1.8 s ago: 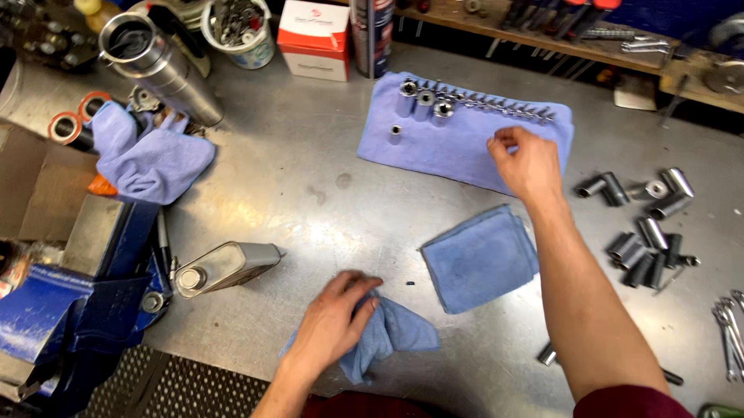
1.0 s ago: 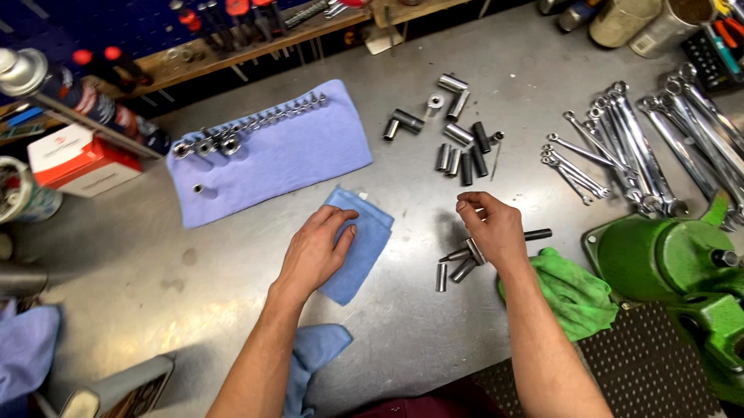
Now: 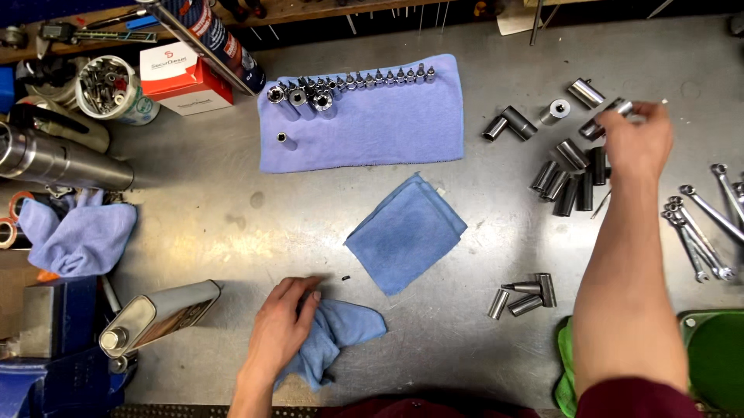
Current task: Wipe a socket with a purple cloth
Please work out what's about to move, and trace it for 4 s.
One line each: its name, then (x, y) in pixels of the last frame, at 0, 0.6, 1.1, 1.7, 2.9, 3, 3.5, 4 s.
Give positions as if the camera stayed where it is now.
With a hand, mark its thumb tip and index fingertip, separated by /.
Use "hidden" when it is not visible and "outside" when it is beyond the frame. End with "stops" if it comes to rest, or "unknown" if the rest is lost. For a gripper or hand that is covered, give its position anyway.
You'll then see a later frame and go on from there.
blue-purple wiping cloth: (406, 235) (406, 235) (406, 227) (402, 244) (421, 282) (421, 271) (413, 281) (412, 305)
large chrome deep socket: (606, 118) (403, 241) (411, 254) hidden hidden hidden hidden hidden
left hand: (314, 295)/(320, 282) (360, 253)/(350, 240) (364, 236)/(365, 237) (407, 243)/(416, 217) (414, 290)/(408, 259) (411, 286)/(406, 255) (396, 317)/(395, 285) (399, 357)/(389, 342)
right hand: (601, 122)/(627, 110) (412, 256)/(410, 230) (414, 263)/(419, 244) (408, 244)/(408, 240) (432, 263)/(434, 276) (436, 262)/(430, 279) (418, 362)/(393, 319) (409, 376)/(433, 392)

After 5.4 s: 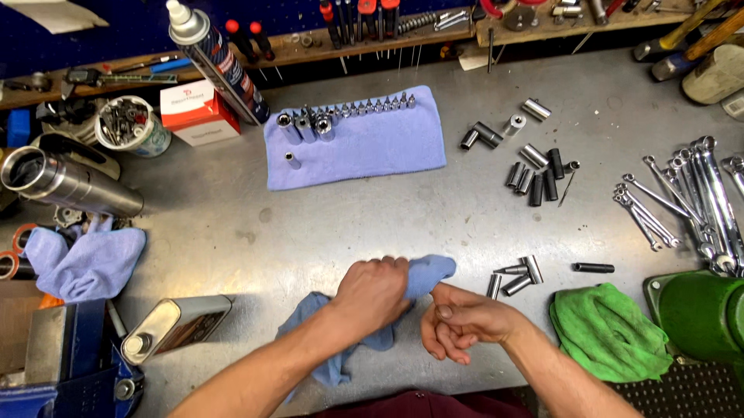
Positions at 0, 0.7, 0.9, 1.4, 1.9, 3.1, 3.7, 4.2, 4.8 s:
blue-purple wiping cloth: (421, 276) (419, 266) (418, 262) (427, 284) (387, 292) (432, 286) (384, 258) (401, 262) (418, 265)
large chrome deep socket: hidden hidden hidden hidden (408, 290) hidden (410, 295) (437, 259) (441, 264)
left hand: (404, 298)/(394, 281) (389, 273)/(392, 266) (387, 263)/(391, 260) (412, 304)/(433, 267) (371, 267)/(393, 293) (429, 309)/(422, 274) (360, 229)/(366, 245) (384, 275)/(406, 259) (380, 268)/(421, 255)
right hand: (439, 315)/(435, 316) (466, 315)/(422, 298) (447, 328)/(410, 299) (429, 319)/(435, 348) (456, 328)/(420, 281) (440, 317)/(445, 363) (487, 318)/(420, 308) (434, 270)/(431, 263) (438, 276)/(443, 270)

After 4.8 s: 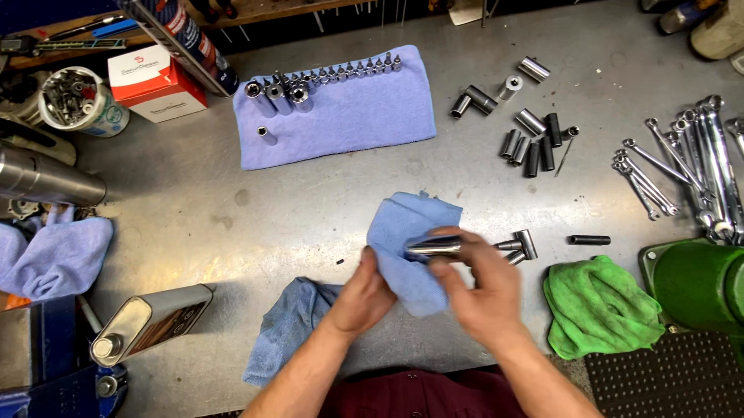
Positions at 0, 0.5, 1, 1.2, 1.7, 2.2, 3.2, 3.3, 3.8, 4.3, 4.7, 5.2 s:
blue-purple wiping cloth: (409, 244) (382, 233) (418, 248) (401, 232) (411, 239) (398, 243) (387, 257) (384, 254) (380, 260) (372, 227) (396, 249) (420, 225)
large chrome deep socket: (434, 246) (429, 266) (422, 277) (419, 281) (463, 235) (395, 223) (371, 227) (367, 225) (386, 251) (362, 276) (375, 277) (394, 278)
left hand: (368, 248)/(412, 233) (343, 226)/(385, 202) (411, 222)/(409, 253) (363, 200)/(389, 193) (409, 230)/(414, 214) (379, 233)/(391, 213) (345, 226)/(370, 227) (344, 227)/(370, 231) (342, 246)/(372, 229) (330, 219)/(373, 207) (383, 237)/(380, 190) (385, 201)/(412, 201)
right hand: (431, 260)/(436, 252) (425, 282)/(459, 231) (437, 284)/(423, 251) (424, 302)/(427, 267) (478, 246)/(464, 237) (400, 252)/(402, 227) (421, 244)/(408, 230) (433, 242)/(440, 217) (387, 285)/(382, 222) (360, 311)/(364, 243) (388, 284)/(376, 219) (386, 312)/(412, 260)

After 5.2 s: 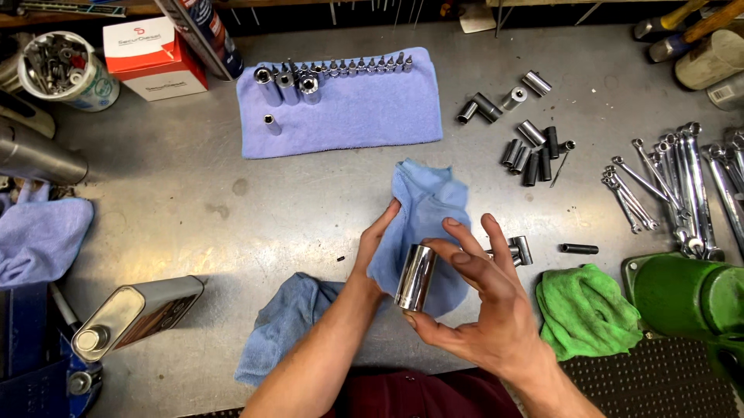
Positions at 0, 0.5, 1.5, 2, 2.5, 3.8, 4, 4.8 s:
blue-purple wiping cloth: (421, 226) (398, 226) (386, 230) (386, 230) (386, 230) (394, 247) (395, 250) (387, 261)
large chrome deep socket: (416, 278) (433, 272) (328, 101) hidden hidden (340, 91) stops
slimmer chrome deep socket: (530, 134) (530, 134) (530, 134) (530, 134) (530, 134) (530, 134) (530, 134) (489, 150)
left hand: (397, 200)/(423, 202) (354, 210)/(321, 168) (314, 121)/(302, 113) (326, 79)/(310, 68) (316, 81)/(320, 81) (339, 236)/(343, 230) (340, 241)/(345, 230) (350, 261)/(355, 254)
right hand: (408, 312)/(444, 261) (425, 306)/(483, 276) (397, 232)/(411, 196) (419, 250)/(414, 235) (430, 250)/(422, 237) (535, 209)/(537, 199) (564, 160)/(564, 152) (495, 171)/(500, 158)

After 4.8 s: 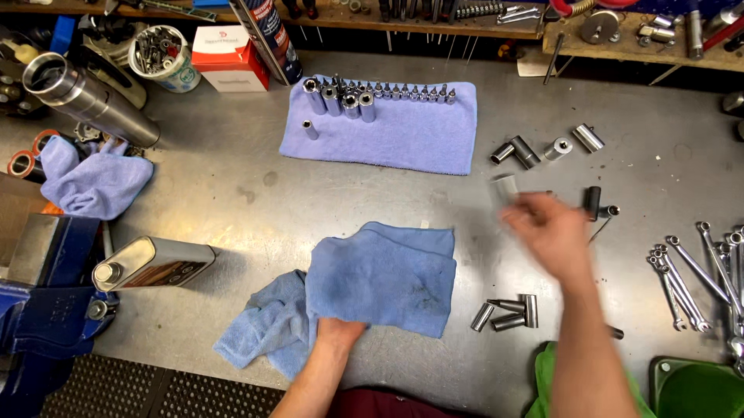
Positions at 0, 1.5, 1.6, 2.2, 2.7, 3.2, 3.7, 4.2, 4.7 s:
blue-purple wiping cloth: (384, 279) (397, 296) (396, 300) (399, 305) (417, 319) (407, 315) (398, 316) (405, 301) (398, 305)
slimmer chrome deep socket: (506, 190) (383, 269) (387, 270) (403, 274) hidden hidden hidden hidden hidden
left hand: (348, 269)/(353, 263) (377, 274)/(397, 280) (381, 281)/(399, 280) (373, 281)/(379, 310) (397, 285)/(419, 273) (387, 278)/(389, 317) (389, 264)/(395, 293) (407, 277)/(391, 285) (384, 259)/(408, 273)
right hand: (503, 212)/(514, 201) (447, 271)/(421, 253) (418, 288)/(407, 254) (398, 302)/(387, 280) (421, 263)/(427, 287) (426, 275)/(413, 288) (410, 274)/(402, 260) (412, 273)/(395, 266) (430, 271)/(418, 256)

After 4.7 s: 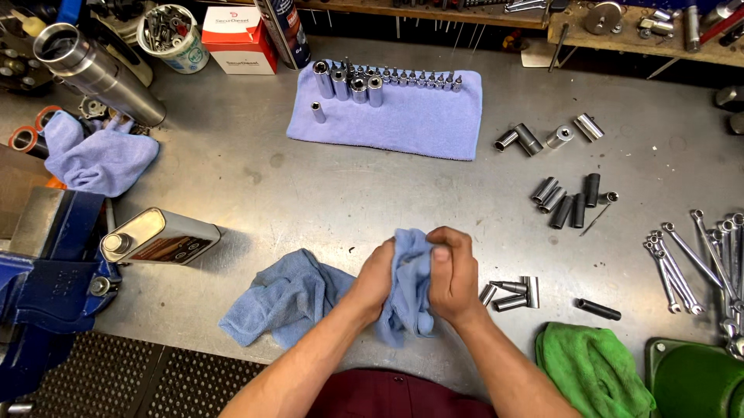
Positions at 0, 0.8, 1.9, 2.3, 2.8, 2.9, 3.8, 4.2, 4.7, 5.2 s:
blue-purple wiping cloth: (409, 284) (411, 275) (400, 276) (371, 280) (359, 245) (366, 232) (354, 262) (353, 260) (315, 263) (304, 270)
slimmer chrome deep socket: hidden hidden (460, 238) (465, 208) (384, 212) (382, 214) (364, 235) (368, 237) (405, 227) (438, 131)
left hand: (396, 239)/(419, 254) (430, 265)/(420, 251) (403, 252)/(405, 257) (360, 252)/(372, 245) (319, 236)/(350, 213) (355, 231)/(344, 197) (341, 219)/(359, 222) (343, 206)/(348, 210) (302, 201)/(315, 190) (278, 216)/(301, 212)
right hand: (445, 247)/(433, 234) (435, 268)/(431, 246) (479, 250)/(481, 231) (492, 209)/(482, 207) (404, 215)/(404, 223) (364, 239)/(369, 241) (366, 235)/(370, 206) (371, 245)/(372, 229) (415, 243)/(413, 219) (426, 139)/(439, 131)

